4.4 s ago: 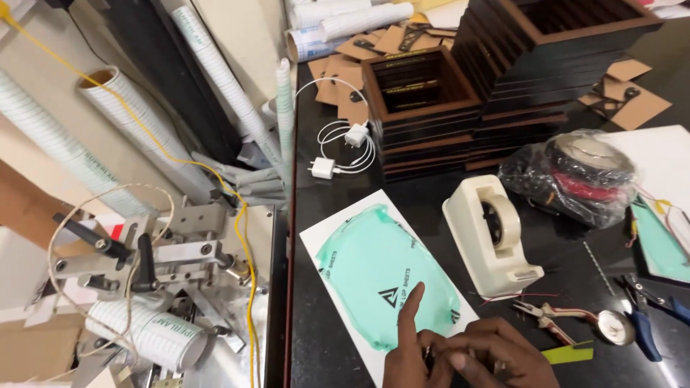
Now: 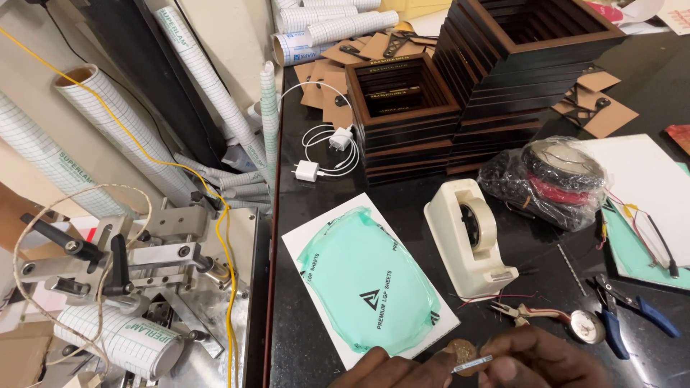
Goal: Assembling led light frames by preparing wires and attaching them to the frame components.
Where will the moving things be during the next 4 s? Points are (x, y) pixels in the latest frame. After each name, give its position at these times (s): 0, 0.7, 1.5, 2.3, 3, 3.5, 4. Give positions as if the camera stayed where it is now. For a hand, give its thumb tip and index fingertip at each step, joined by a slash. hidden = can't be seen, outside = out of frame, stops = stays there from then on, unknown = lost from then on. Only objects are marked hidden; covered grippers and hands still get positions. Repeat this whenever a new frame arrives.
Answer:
thin white LED strip: (471, 364) (468, 371) (379, 376) (340, 377) (321, 367) (325, 368) (327, 369)
left hand: (442, 381)/(443, 354) outside/(443, 367) outside outside/(328, 377) outside/(321, 378) outside/(325, 381) outside/(327, 385)
right hand: (503, 356)/(497, 351) (500, 351)/(486, 354) outside outside outside/(352, 369) outside/(401, 380) outside/(400, 386)

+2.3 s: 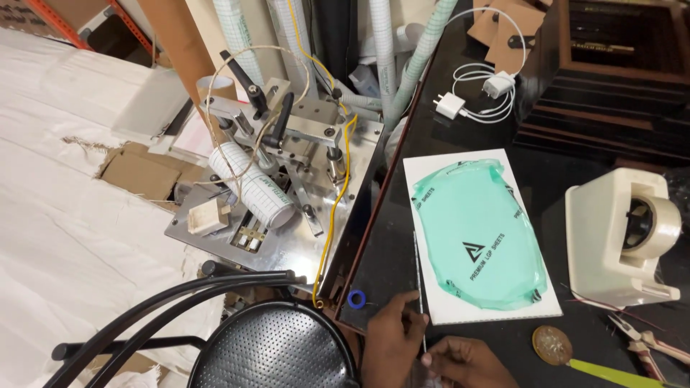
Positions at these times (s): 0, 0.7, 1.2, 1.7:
thin white LED strip: (420, 302) (411, 284) (415, 287) (416, 288)
right hand: (428, 355)/(429, 363) (438, 321)/(439, 299) (473, 343)/(475, 332) (478, 349)/(475, 336)

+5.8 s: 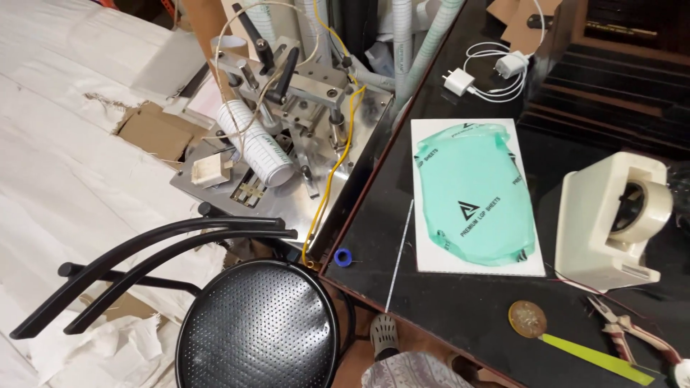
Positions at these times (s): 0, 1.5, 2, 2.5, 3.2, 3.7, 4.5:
short red wire: (591, 291) (591, 291) (624, 297) (573, 300) (462, 322) (446, 308) (485, 319)

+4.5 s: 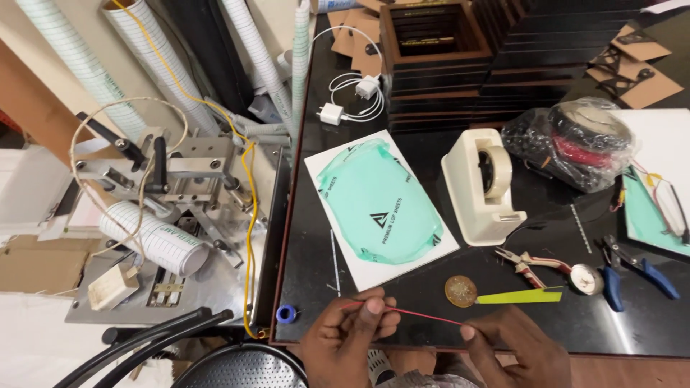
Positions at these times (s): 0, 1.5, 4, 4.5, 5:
short red wire: (420, 315) (490, 341) hidden (473, 313) (459, 335)
left hand: (372, 293)/(376, 291) (494, 346)/(481, 354) unknown
right hand: (465, 332)/(469, 331) (514, 328)/(492, 333) unknown

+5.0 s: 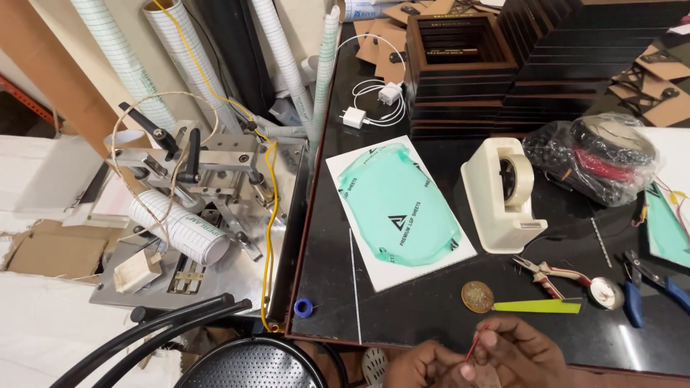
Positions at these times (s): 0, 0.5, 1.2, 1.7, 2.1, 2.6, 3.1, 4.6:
short red wire: (472, 348) (470, 343) (466, 339) (468, 341) (465, 340) (492, 342) (490, 337) (502, 313)
right hand: (496, 344)/(486, 331) (500, 337)/(491, 328) (491, 329)/(485, 315) (487, 331)/(480, 317) (480, 336)/(472, 317) (526, 297)/(512, 295) (546, 289)/(542, 292) (562, 287)/(553, 290)

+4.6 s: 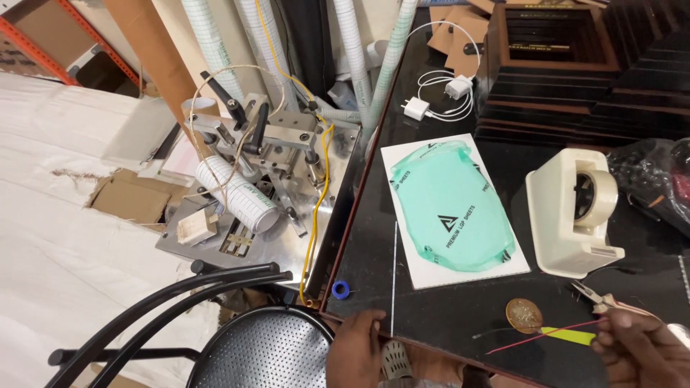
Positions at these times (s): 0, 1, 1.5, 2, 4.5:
short red wire: (548, 334) (515, 345) (509, 326) (499, 317) hidden
left hand: (378, 325)/(380, 316) (391, 313)/(382, 313) (392, 312)/(384, 313) (393, 312)/(384, 313) (575, 351)/(542, 299)
right hand: (625, 319)/(613, 320) (566, 338)/(562, 336) (557, 327)/(557, 328) (549, 322)/(548, 323) outside/(685, 324)

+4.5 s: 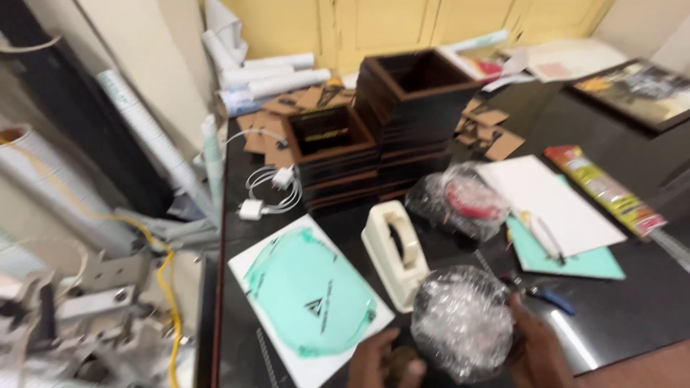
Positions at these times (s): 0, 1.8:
black wire spool in plastic wrap: (464, 321) (528, 223)
left hand: (430, 370)/(394, 335) (527, 307)/(532, 300)
right hand: (518, 295)/(490, 298) (601, 206)/(596, 204)

